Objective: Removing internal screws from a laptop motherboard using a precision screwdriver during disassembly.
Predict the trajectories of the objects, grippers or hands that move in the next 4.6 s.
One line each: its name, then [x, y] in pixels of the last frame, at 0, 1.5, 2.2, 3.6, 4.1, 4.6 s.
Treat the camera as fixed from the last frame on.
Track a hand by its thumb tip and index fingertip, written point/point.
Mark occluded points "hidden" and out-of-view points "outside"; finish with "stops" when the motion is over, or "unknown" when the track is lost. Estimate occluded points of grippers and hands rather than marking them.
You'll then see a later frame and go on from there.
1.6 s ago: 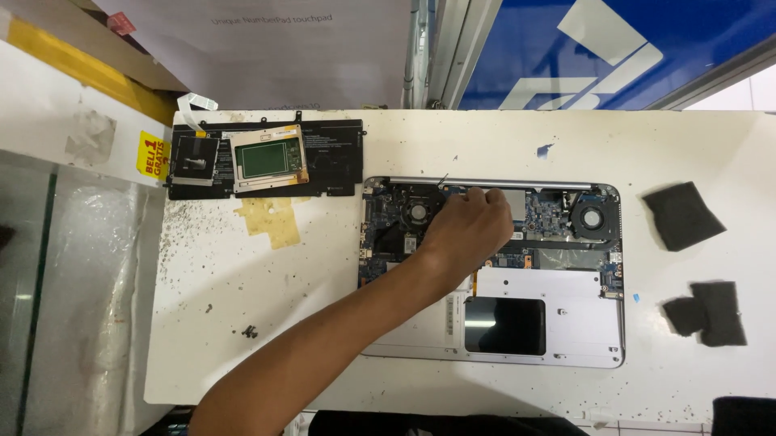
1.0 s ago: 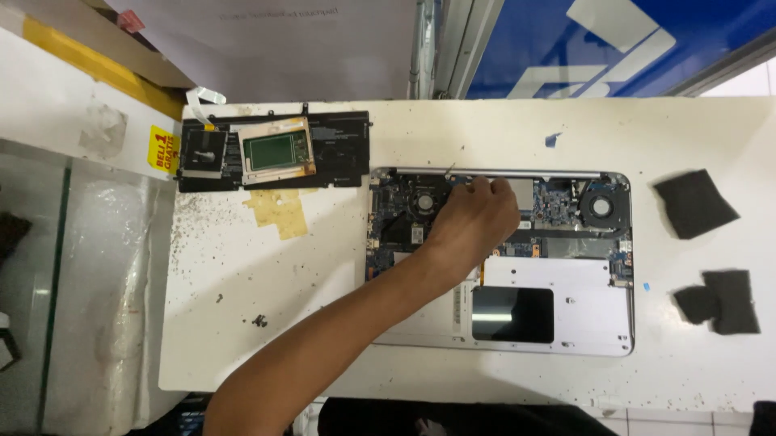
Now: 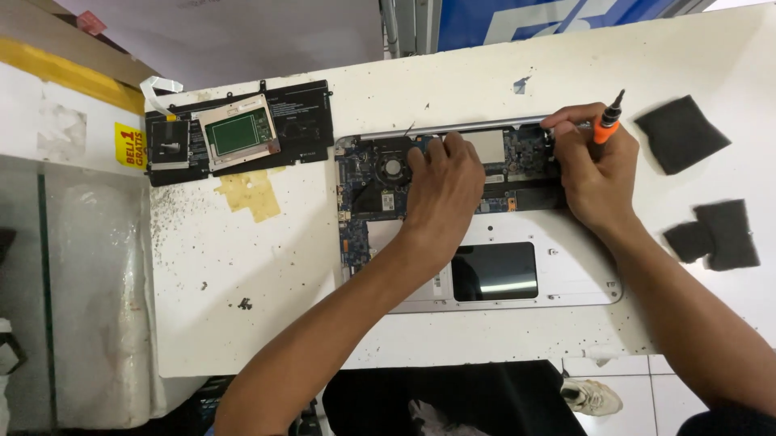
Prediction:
orange and black precision screwdriver: [607, 124] [598, 118] [551, 113] [510, 133] [511, 131] [483, 153]
left hand: [438, 167]/[452, 179] [458, 161]/[463, 170] [434, 185]/[450, 174] [420, 169]/[446, 177] [422, 173]/[447, 177] [426, 180]/[450, 172]
right hand: [566, 124]/[549, 128] [585, 126]/[570, 117] [535, 120]/[545, 104] [502, 138]/[496, 131] [503, 128]/[501, 124] [465, 174]/[493, 131]

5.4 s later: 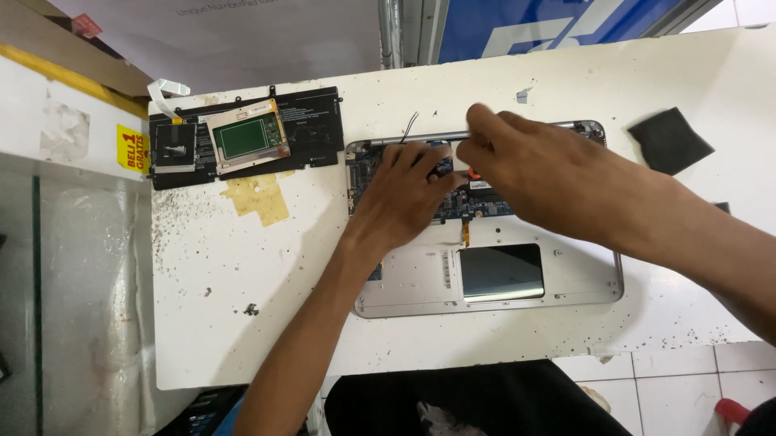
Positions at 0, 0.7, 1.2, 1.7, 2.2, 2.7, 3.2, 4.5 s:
orange and black precision screwdriver: [475, 172] [482, 174] [484, 172] [485, 171] [521, 152] [516, 154] [510, 160] [502, 178]
right hand: [518, 161]/[487, 167] [533, 161]/[500, 166] [513, 168]/[466, 148] [505, 155]/[518, 166] [521, 152]/[507, 151] [529, 149]/[501, 156] [494, 169]/[509, 162] [510, 184]/[526, 175]

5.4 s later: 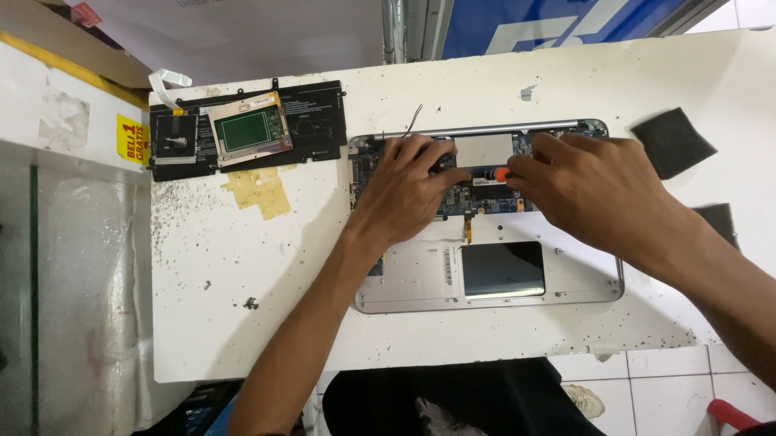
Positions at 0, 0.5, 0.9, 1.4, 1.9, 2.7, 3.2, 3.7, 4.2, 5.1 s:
orange and black precision screwdriver: [507, 174] [505, 177] [508, 177] [516, 181] [515, 178] [505, 227] [496, 250] [505, 243] [540, 215] [511, 197]
tiny dark screw: hidden hidden hidden hidden hidden [461, 222] [218, 281] [227, 288] hidden hidden
left hand: [445, 177]/[467, 174] [449, 179]/[466, 175] [449, 178]/[468, 173] [446, 176]/[468, 173] [442, 177]/[469, 173] [457, 222]/[464, 211] [221, 282]/[206, 277] [226, 292]/[219, 285] [239, 299]/[235, 290] [428, 244]/[439, 226]
right hand: [512, 180]/[529, 172] [506, 182]/[550, 179] [506, 183]/[531, 180] [509, 186]/[526, 174] [508, 182]/[528, 172] [502, 243]/[501, 220] [491, 262]/[489, 243] [500, 256]/[501, 237] [537, 229]/[534, 202] [529, 194]/[518, 190]

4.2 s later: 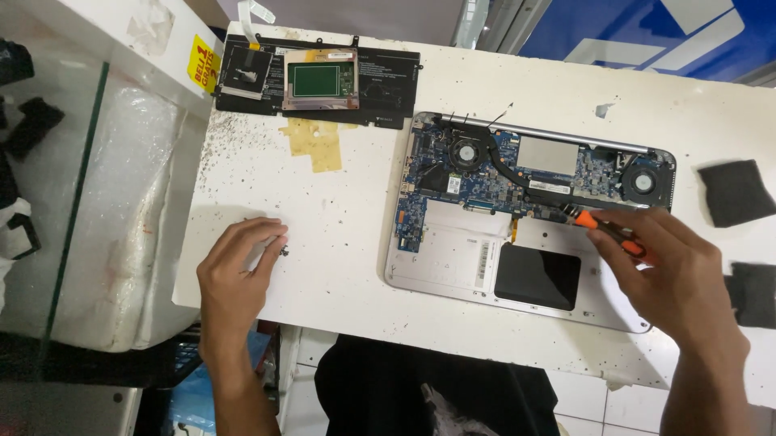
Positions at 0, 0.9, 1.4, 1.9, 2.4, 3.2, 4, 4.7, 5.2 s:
orange and black precision screwdriver: [600, 226] [575, 203] [581, 203] [578, 202] [555, 192] [557, 195] [566, 194] [560, 195] [541, 195]
left hand: [284, 240]/[283, 229] [480, 230]/[498, 214] [509, 222]/[522, 200] [488, 218]/[519, 199] [503, 219]/[522, 203] [497, 223]/[521, 200] [494, 224]/[521, 199] [498, 223]/[521, 201] [495, 217]/[522, 203]
right hand: [593, 240]/[597, 213] [594, 204]/[584, 198] [610, 203]/[585, 196] [618, 198]/[581, 198] [555, 189]/[613, 211] [557, 189]/[603, 210] [566, 194]/[589, 196] [559, 191]/[591, 205] [564, 193]/[571, 200]

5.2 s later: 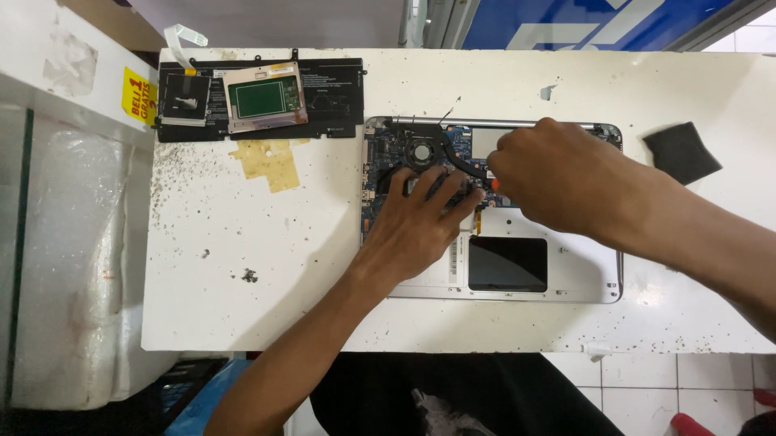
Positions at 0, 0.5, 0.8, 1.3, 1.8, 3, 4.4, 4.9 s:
orange and black precision screwdriver: [496, 184] [495, 184] [501, 186] [508, 184] [517, 182] [548, 194] [517, 186] [509, 189]
right hand: [517, 180]/[525, 185] [532, 170]/[505, 180] [508, 178]/[567, 195] [508, 187]/[536, 189] [550, 174]/[534, 170] [541, 203]/[536, 186] [518, 182]/[564, 206] [521, 179]/[540, 182]

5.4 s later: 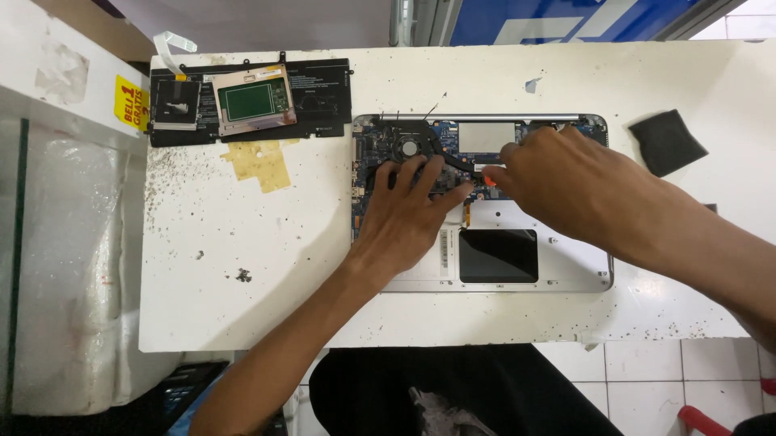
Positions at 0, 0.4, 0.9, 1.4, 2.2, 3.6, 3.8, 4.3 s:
orange and black precision screwdriver: [490, 179] [496, 179] [500, 181] [501, 176] [505, 175] [511, 171] stops
right hand: [491, 177]/[541, 200] [505, 186]/[540, 188] [510, 196]/[530, 181] [533, 172]/[519, 163] [560, 166]/[521, 163] [533, 164]/[522, 163] [533, 163]/[527, 161] [531, 163]/[528, 166]

